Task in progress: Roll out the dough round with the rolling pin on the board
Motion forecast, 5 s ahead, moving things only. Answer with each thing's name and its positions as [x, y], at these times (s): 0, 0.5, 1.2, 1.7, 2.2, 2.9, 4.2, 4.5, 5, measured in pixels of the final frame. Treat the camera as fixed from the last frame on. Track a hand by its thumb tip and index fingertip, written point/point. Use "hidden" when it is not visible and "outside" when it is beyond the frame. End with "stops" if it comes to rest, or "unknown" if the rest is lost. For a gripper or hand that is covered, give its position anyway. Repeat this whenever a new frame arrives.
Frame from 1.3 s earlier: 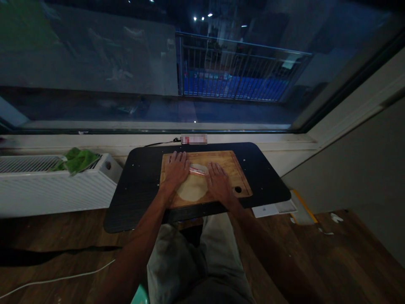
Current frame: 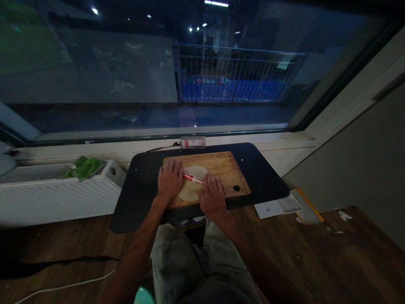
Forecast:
wooden rolling pin with red label: [192, 178] [187, 178] [186, 180] [184, 177] [185, 178] [185, 175] [190, 180] [191, 178] [187, 168]
left hand: [182, 169]/[180, 162] [171, 178]/[172, 176] [172, 173]/[166, 167] [170, 170]/[165, 166] [174, 174]/[167, 169] [172, 170]/[167, 164] [179, 179]/[173, 173] [175, 175]/[171, 166] [171, 155]/[166, 147]
right hand: [200, 189]/[203, 175] [197, 171]/[195, 165] [192, 165]/[189, 158] [186, 161]/[184, 153] [189, 164]/[188, 158] [190, 162]/[189, 155] [201, 178]/[200, 167] [200, 175]/[201, 163] [191, 154]/[191, 146]

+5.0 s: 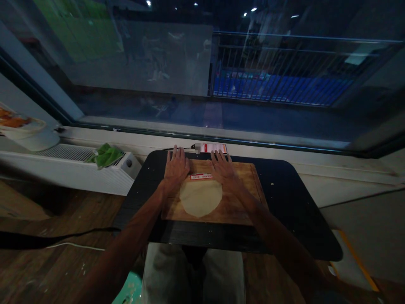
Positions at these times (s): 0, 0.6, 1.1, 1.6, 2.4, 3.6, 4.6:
wooden rolling pin with red label: [201, 177] [200, 182] [200, 180] [199, 173] [203, 189] [203, 196] [203, 187]
left hand: [186, 159]/[183, 148] [186, 171]/[181, 161] [187, 166]/[183, 154] [186, 152]/[181, 142] [188, 183]/[187, 175] [189, 197]/[190, 183] [189, 179]/[188, 166]
right hand: [208, 161]/[210, 152] [212, 172]/[216, 160] [211, 166]/[215, 156] [207, 152]/[208, 144] [216, 189]/[218, 179] [216, 203]/[218, 188] [214, 184]/[217, 175]

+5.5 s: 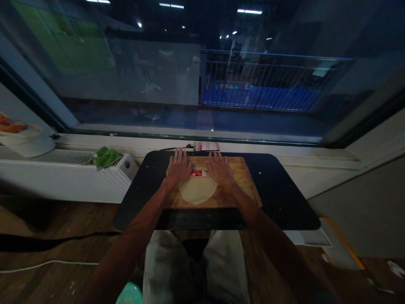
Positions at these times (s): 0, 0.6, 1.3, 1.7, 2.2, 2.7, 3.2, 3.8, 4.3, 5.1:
wooden rolling pin with red label: [199, 173] [201, 187] [199, 180] [199, 192] [197, 180] [199, 197] [199, 183] [198, 200] [197, 198] [244, 196]
left hand: [190, 162]/[185, 152] [189, 185]/[184, 175] [189, 170]/[187, 163] [188, 197]/[187, 184] [188, 174]/[187, 170] [187, 208]/[186, 192] [189, 175]/[188, 170] [178, 206]/[187, 193] [184, 190]/[187, 189] [209, 178]/[209, 173]
right hand: [207, 161]/[210, 153] [210, 186]/[211, 174] [207, 169]/[208, 165] [209, 199]/[209, 186] [204, 173]/[206, 169] [206, 207]/[209, 192] [207, 177]/[205, 171] [212, 207]/[207, 196] [207, 198]/[205, 189] [262, 200]/[257, 193]

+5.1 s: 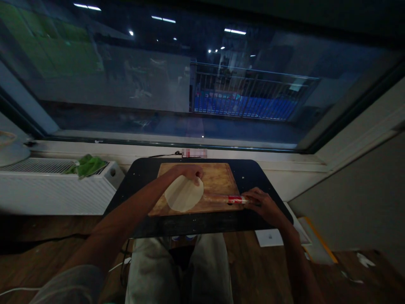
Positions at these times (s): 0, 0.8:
wooden rolling pin with red label: [229, 199] [205, 176]
left hand: [196, 184]/[196, 179] [180, 185]/[172, 183]
right hand: [245, 202]/[240, 196] [217, 187]/[214, 182]

